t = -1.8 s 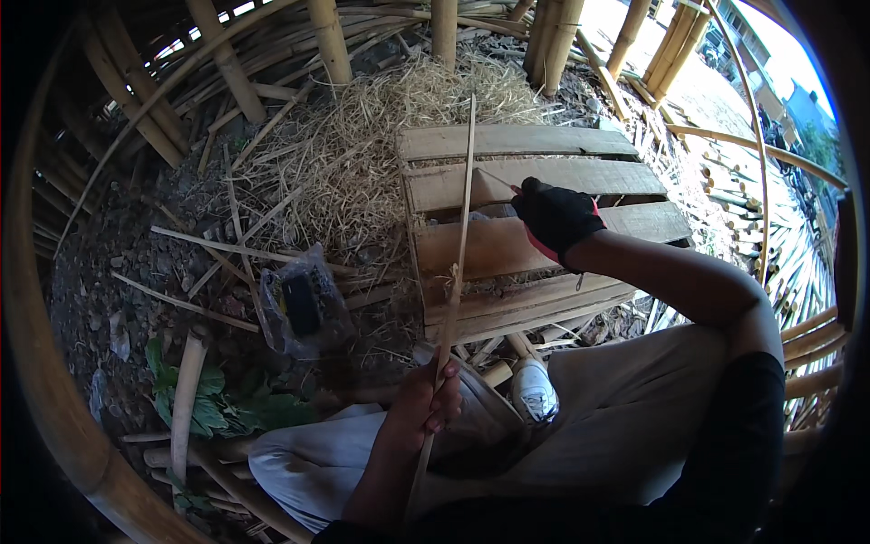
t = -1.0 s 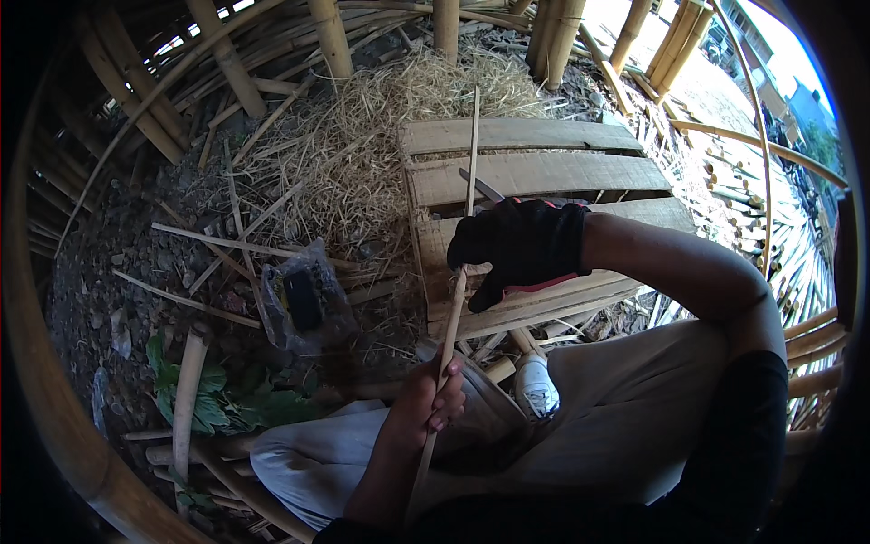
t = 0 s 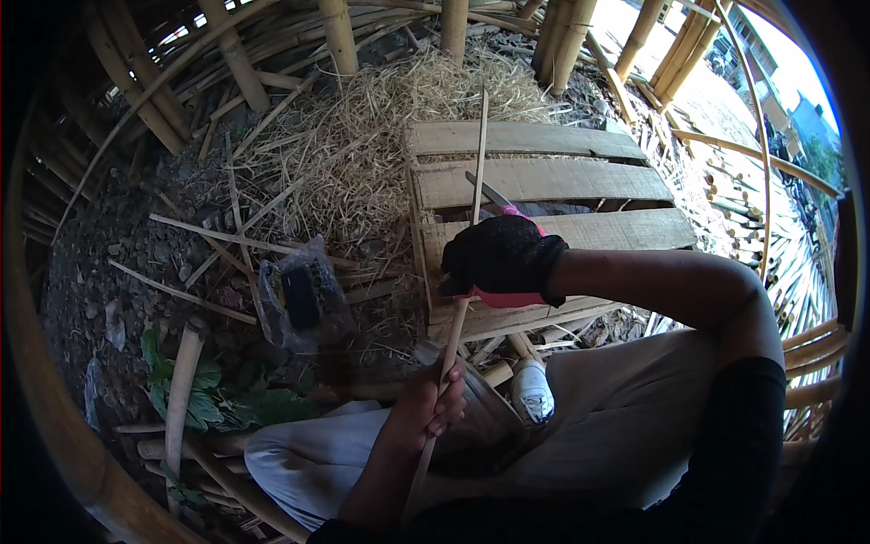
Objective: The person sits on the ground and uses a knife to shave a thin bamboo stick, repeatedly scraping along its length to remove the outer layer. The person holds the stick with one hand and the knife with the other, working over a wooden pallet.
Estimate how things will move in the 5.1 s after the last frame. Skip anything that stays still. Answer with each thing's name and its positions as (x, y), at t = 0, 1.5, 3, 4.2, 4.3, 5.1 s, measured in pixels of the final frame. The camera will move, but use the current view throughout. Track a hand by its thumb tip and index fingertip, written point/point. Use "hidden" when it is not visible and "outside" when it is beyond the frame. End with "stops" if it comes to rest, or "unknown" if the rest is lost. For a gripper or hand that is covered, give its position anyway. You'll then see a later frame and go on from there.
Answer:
thin bamboo stick: (462, 305) (460, 313) (465, 309) (450, 296) (447, 296) (438, 295)
left hand: (445, 366)/(454, 380) (438, 347)/(456, 378) (440, 362)/(460, 379) (421, 356)/(442, 388) (418, 354)/(438, 386) (408, 343)/(420, 335)
right hand: (450, 290)/(454, 272) (448, 289)/(469, 276) (471, 292)/(477, 293) (454, 273)/(480, 288) (454, 248)/(470, 280) (456, 262)/(440, 247)

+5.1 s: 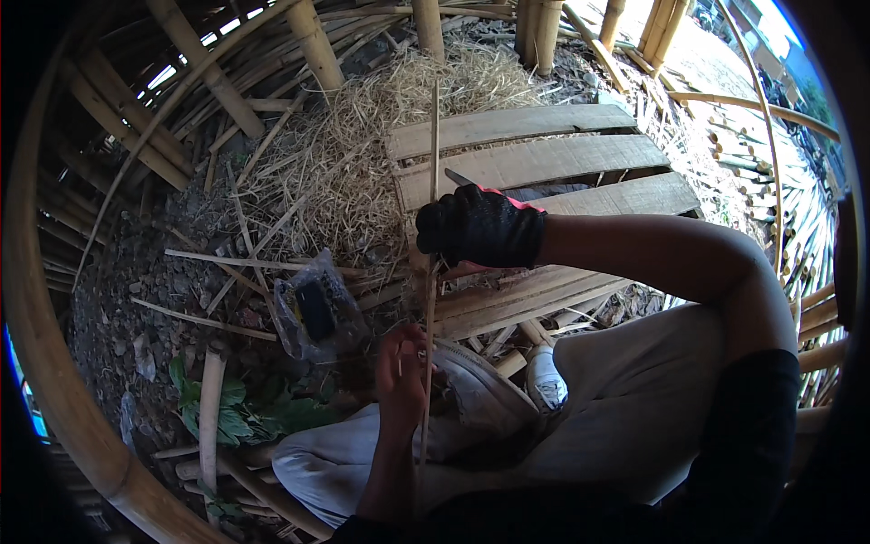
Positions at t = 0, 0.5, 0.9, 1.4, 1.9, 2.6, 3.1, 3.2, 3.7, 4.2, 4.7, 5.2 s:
thin bamboo stick: (431, 292) (419, 297) (418, 303) stops
left hand: (406, 342)/(420, 333) (390, 314)/(404, 302) (418, 275)/(413, 258) (424, 264)/(412, 262) (413, 268)/(399, 265) (402, 268)/(404, 263) (400, 272)/(404, 265) (403, 273)/(403, 268) (421, 280)/(405, 279) (420, 277)/(410, 283) (417, 279)/(408, 279) (410, 287)/(397, 286)
right hand: (445, 258)/(427, 246) (436, 255)/(421, 245) (437, 253)/(427, 246) (437, 257)/(429, 241) (435, 257)/(425, 242) (441, 255)/(437, 245) (428, 253)/(426, 238) (429, 254)/(425, 239) (434, 261)/(426, 244) stops

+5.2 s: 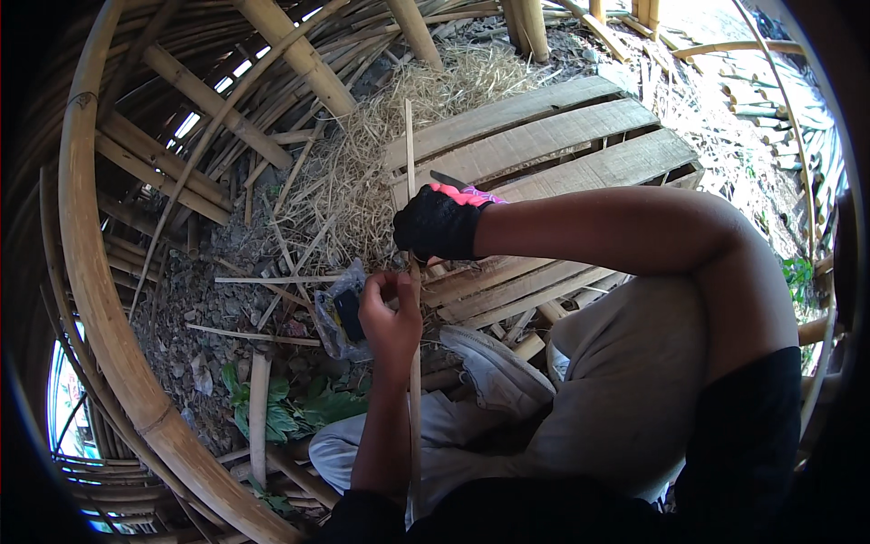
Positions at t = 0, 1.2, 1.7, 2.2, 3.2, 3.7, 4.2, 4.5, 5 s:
thin bamboo stick: (416, 296) (424, 282) (429, 276) (437, 281) (437, 285) (440, 287) (440, 295) stops
pink-handled knife: (459, 185) (444, 196) (473, 161) (412, 181) (402, 198) (407, 184) (410, 189) (424, 267) (412, 229)
left hand: (405, 277)/(397, 278) (407, 338)/(431, 352) (411, 339)/(438, 354) (421, 336)/(444, 360) (420, 333)/(444, 361) (426, 334)/(445, 361) (424, 331)/(441, 360) (421, 331)/(441, 360) (415, 332)/(439, 361)
right hand: (429, 256)/(418, 242) (471, 214)/(492, 197) (493, 170)/(510, 177) (449, 178)/(460, 177) (437, 190)/(462, 200) (442, 182)/(455, 185) (439, 189)/(463, 196) (456, 257)/(468, 263) (441, 218)/(464, 219)

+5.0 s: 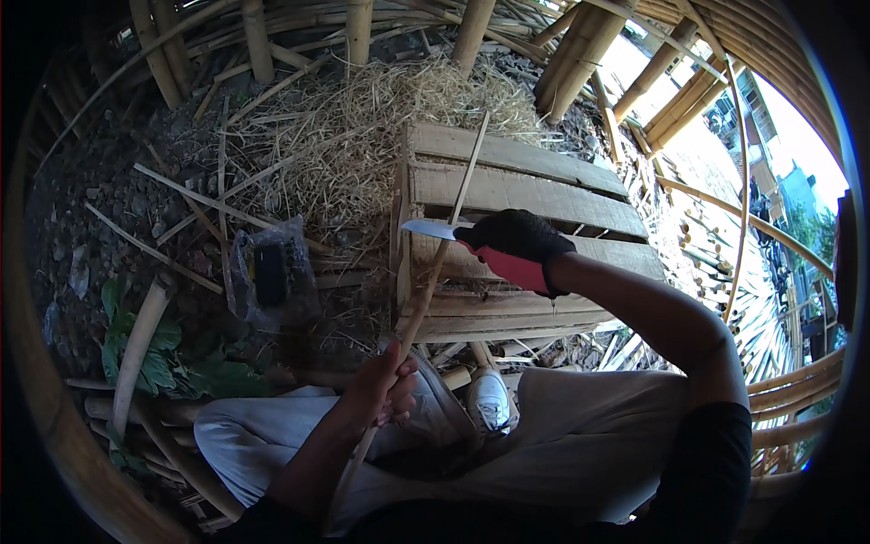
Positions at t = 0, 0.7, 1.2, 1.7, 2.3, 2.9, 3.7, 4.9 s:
pink-handled knife: (457, 234) (447, 234) (463, 239) (472, 208) (452, 242) (437, 278) (460, 242) (445, 284)
right hand: (462, 231)/(474, 241) (453, 236)/(470, 255) (470, 248)/(482, 265) (472, 232)/(486, 253) (463, 249)/(473, 258) (459, 288)/(464, 289) (466, 259)/(475, 269) (458, 271)/(463, 288)

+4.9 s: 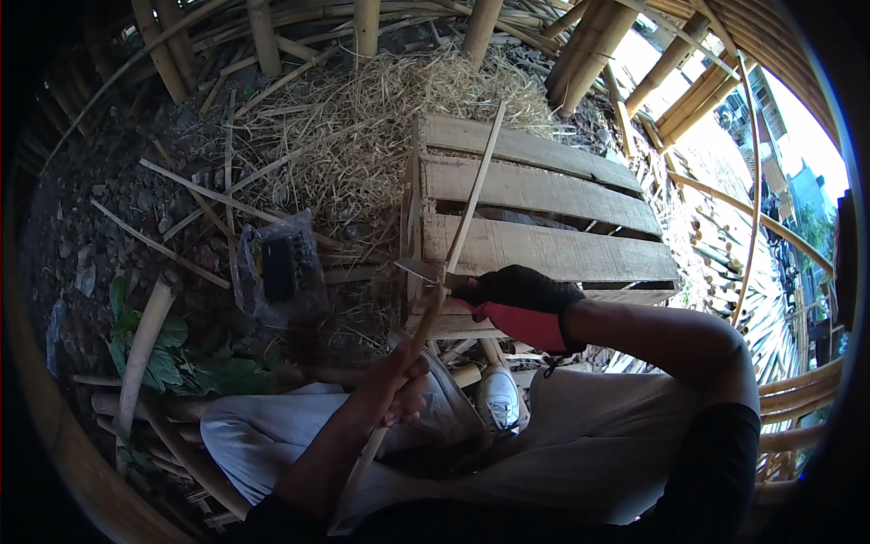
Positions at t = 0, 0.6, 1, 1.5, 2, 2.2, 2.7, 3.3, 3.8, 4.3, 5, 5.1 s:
pink-handled knife: (451, 283) (455, 282) (453, 279) (455, 268) (474, 201) (457, 229) (454, 268) (468, 222) (462, 224) (445, 283) (474, 236) (448, 283)
right hand: (465, 270)/(471, 287) (471, 274)/(476, 279) (467, 271)/(475, 279) (458, 269)/(467, 278) (468, 271)/(479, 276) (474, 230)/(490, 254) (461, 257)/(480, 274) (472, 235)/(485, 247) (460, 246)/(476, 258) (457, 270)/(470, 277) (472, 262)/(480, 283) (469, 279)/(477, 298)

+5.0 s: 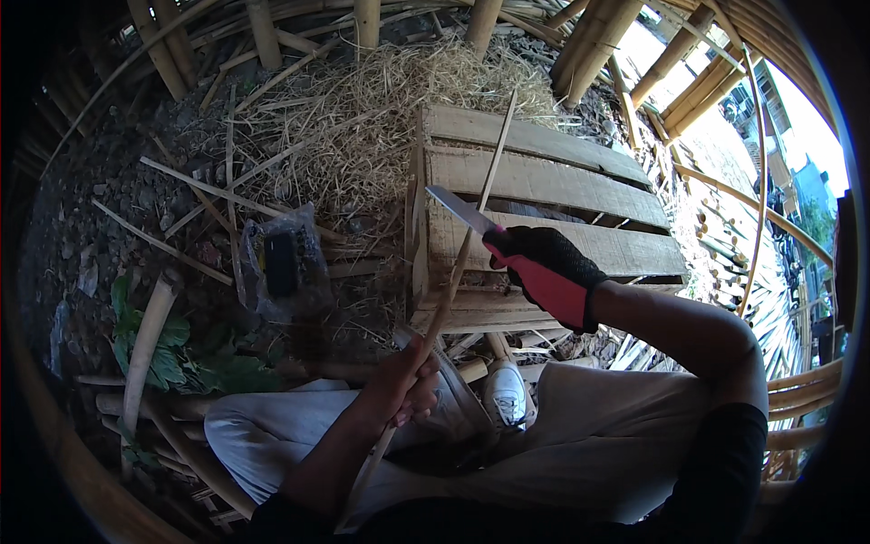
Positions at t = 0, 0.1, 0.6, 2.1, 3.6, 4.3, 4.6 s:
pink-handled knife: (489, 228) (461, 276) (469, 260) (455, 300) (478, 262) (496, 217) (495, 231)
left hand: (413, 332)/(424, 377) (413, 332)/(426, 377) (415, 333)/(424, 378) (420, 340)/(426, 379) (421, 343)/(427, 383) stops
right hand: (487, 255)/(495, 277) (483, 273)/(491, 292) (481, 271)/(490, 286) (471, 297)/(480, 322) (489, 260)/(490, 274) (501, 245)/(523, 264) (498, 251)/(510, 270)

